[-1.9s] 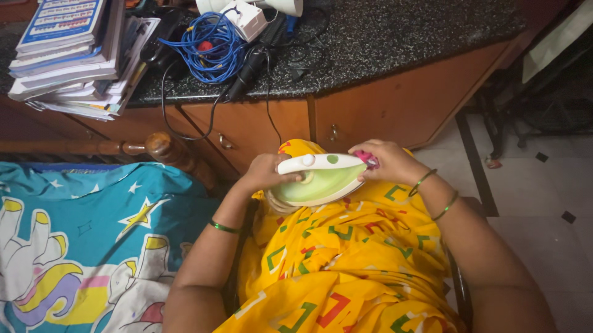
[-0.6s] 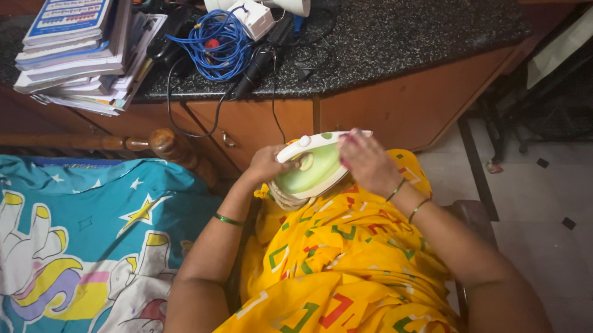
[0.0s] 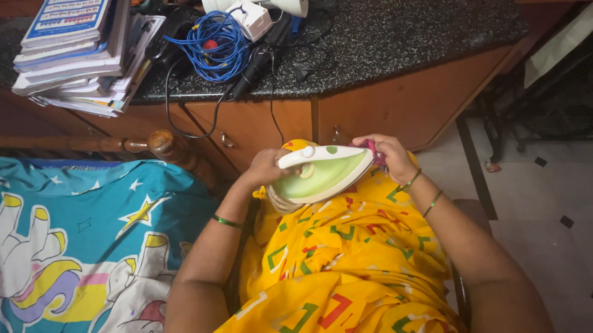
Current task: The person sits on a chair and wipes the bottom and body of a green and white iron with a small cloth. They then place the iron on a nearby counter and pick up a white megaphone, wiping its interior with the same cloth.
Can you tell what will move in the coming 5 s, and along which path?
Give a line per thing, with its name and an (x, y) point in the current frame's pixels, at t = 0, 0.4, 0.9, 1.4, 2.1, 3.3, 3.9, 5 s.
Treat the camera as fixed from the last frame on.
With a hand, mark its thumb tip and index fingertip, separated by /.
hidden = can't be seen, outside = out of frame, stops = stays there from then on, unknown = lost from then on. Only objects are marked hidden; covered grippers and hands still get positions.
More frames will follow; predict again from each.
green and white iron: (318, 174) (321, 182) (334, 197) (335, 197) (336, 196) (344, 189) (301, 134) (321, 153)
small pink and blue cloth: (373, 152) (371, 163) (340, 177) (341, 175) (343, 173) (348, 143) hidden (355, 161)
left hand: (294, 173)/(297, 168) (295, 179)/(297, 172) (309, 193)/(308, 186) (310, 192)/(306, 184) (312, 187)/(311, 172) (303, 177)/(304, 164) (292, 159)/(300, 148) (310, 171)/(306, 175)
right hand: (376, 146)/(358, 144) (365, 155)/(346, 153) (344, 177)/(330, 171) (345, 175)/(331, 171) (345, 174)/(334, 172) (350, 150)/(340, 136) (348, 164)/(342, 154) (364, 165)/(360, 159)

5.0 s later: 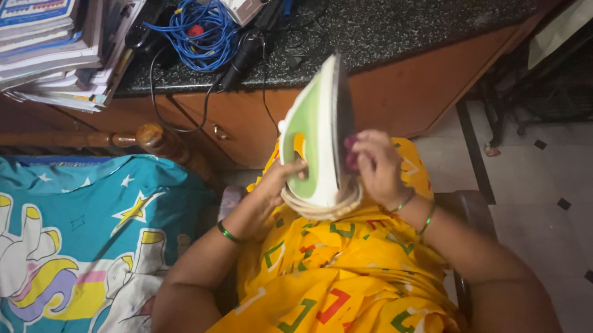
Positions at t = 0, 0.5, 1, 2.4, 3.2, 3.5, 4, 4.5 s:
green and white iron: (317, 144) (339, 176) (336, 171) (342, 160) (350, 178) (350, 181) (342, 196) (337, 189)
small pink and blue cloth: (352, 153) (408, 124) (382, 147) hidden (398, 120) (380, 151) (336, 177) hidden
left hand: (306, 163)/(302, 167) (320, 185)/(316, 185) (318, 180)/(316, 181) (315, 179)/(316, 179) (321, 186)/(321, 173) (312, 190)/(317, 175) (314, 196)/(319, 185) (315, 199)/(312, 180)
right hand: (361, 156)/(357, 151) (407, 133)/(407, 116) (393, 131)/(377, 120) (331, 215)/(318, 206) (400, 119)/(391, 116) (382, 152)/(380, 153) (339, 178)/(329, 169) (355, 168)/(360, 175)

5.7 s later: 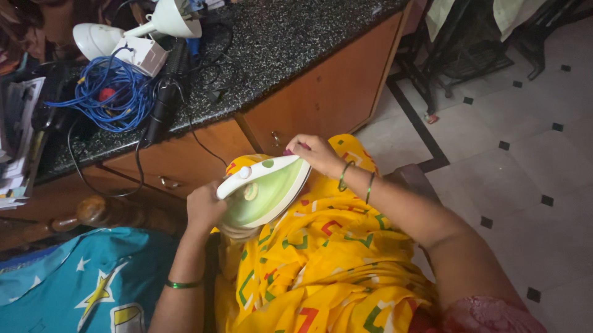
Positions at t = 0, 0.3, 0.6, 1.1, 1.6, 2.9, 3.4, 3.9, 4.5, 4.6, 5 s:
green and white iron: (262, 192) (258, 192) (261, 187) (264, 191) (284, 209) (262, 189) (266, 188) (267, 190) (258, 184) (256, 185) (254, 176)
small pink and blue cloth: (295, 150) (281, 157) (266, 196) (307, 156) (287, 182) (307, 156) (311, 171) (306, 154) (300, 132) (282, 152) (265, 186)
left hand: (236, 195)/(228, 184) (235, 193)/(228, 182) (238, 194)/(229, 184) (237, 196)/(234, 182) (261, 213)/(260, 201) (234, 194)/(226, 183) (246, 195)/(230, 183) (247, 190)/(235, 184) (235, 182)/(226, 183) (234, 182)/(226, 184) (230, 181)/(222, 182)
right hand: (291, 147)/(289, 151) (286, 169)/(286, 169) (277, 219)/(274, 215) (301, 146)/(297, 153) (288, 182)/(283, 182) (297, 146)/(288, 146) (297, 145)/(294, 149) (300, 142)/(304, 147) (299, 138)/(296, 121) (286, 157)/(279, 138) (281, 207)/(262, 204)

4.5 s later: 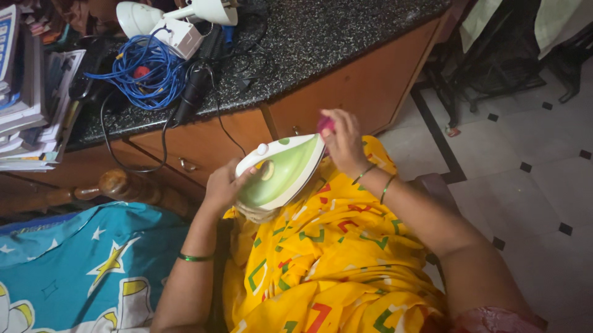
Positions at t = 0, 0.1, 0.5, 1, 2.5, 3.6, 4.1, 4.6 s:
green and white iron: (277, 174) (275, 174) (273, 165) (272, 170) (296, 196) (270, 157) (279, 165) (276, 161)
small pink and blue cloth: (326, 126) (305, 144) (284, 176) (299, 158) (318, 172) (300, 167) (321, 158) (325, 161)
left hand: (255, 169)/(246, 169) (255, 169)/(245, 170) (250, 167)/(241, 168) (251, 177)/(245, 169) (261, 194)/(261, 184) (251, 170)/(248, 162) (260, 176)/(259, 164) (258, 174)/(255, 159)
right hand: (324, 132)/(323, 115) (309, 149)/(305, 130) (298, 199)/(279, 194) (308, 174)/(296, 174) (312, 171)/(303, 169) (300, 181)/(297, 169) (315, 166)/(314, 152) (305, 167)/(297, 169)

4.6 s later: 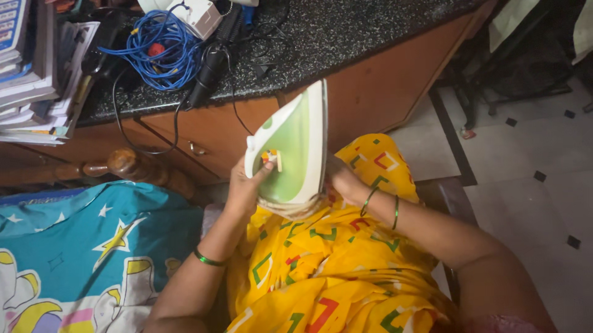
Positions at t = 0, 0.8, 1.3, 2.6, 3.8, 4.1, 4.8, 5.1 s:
green and white iron: (292, 153) (299, 165) (300, 176) (304, 177) (288, 159) (292, 166) (305, 182) (314, 194)
small pink and blue cloth: (342, 157) (346, 161) (337, 151) (331, 149) (305, 162) (348, 129) (347, 159) (320, 168)
left hand: (273, 164)/(270, 149) (274, 170)/(265, 164) (277, 177)/(275, 169) (290, 178)/(276, 170) (271, 161)/(259, 160) (272, 166)/(267, 163) (280, 179)/(277, 172) (286, 194)/(287, 187)
right hand: (319, 161)/(310, 162) (349, 149)/(350, 121) (345, 154)/(328, 148) (335, 149)/(328, 146) (317, 179)/(307, 174) (355, 137)/(346, 135) (343, 158)/(333, 157) (323, 172)/(314, 167)

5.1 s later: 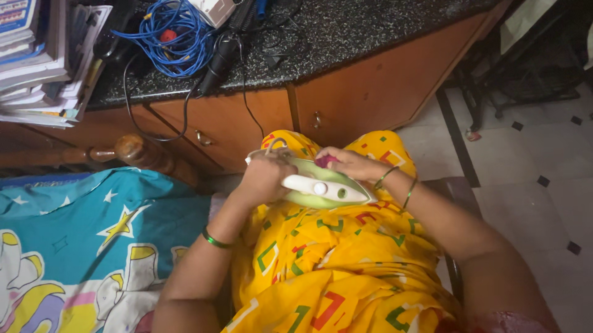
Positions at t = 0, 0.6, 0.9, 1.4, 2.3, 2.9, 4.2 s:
green and white iron: (319, 187) (306, 186) (301, 176) (304, 174) (296, 134) (306, 137) (290, 129)
small pink and blue cloth: (325, 162) (308, 168) (315, 158) (324, 155) (314, 152) (316, 162) hidden
left hand: (290, 186)/(292, 179) (291, 183)/(289, 167) (287, 171)/(284, 161) (289, 173)/(281, 166) (277, 152)/(278, 153) (285, 159)/(286, 160) (269, 149)/(276, 151)
right hand: (328, 166)/(318, 161) (317, 182)/(307, 176) (326, 171)/(317, 168) (336, 161)/(335, 162) (313, 183)/(303, 175) (310, 191)/(302, 182) (335, 152)/(320, 151)

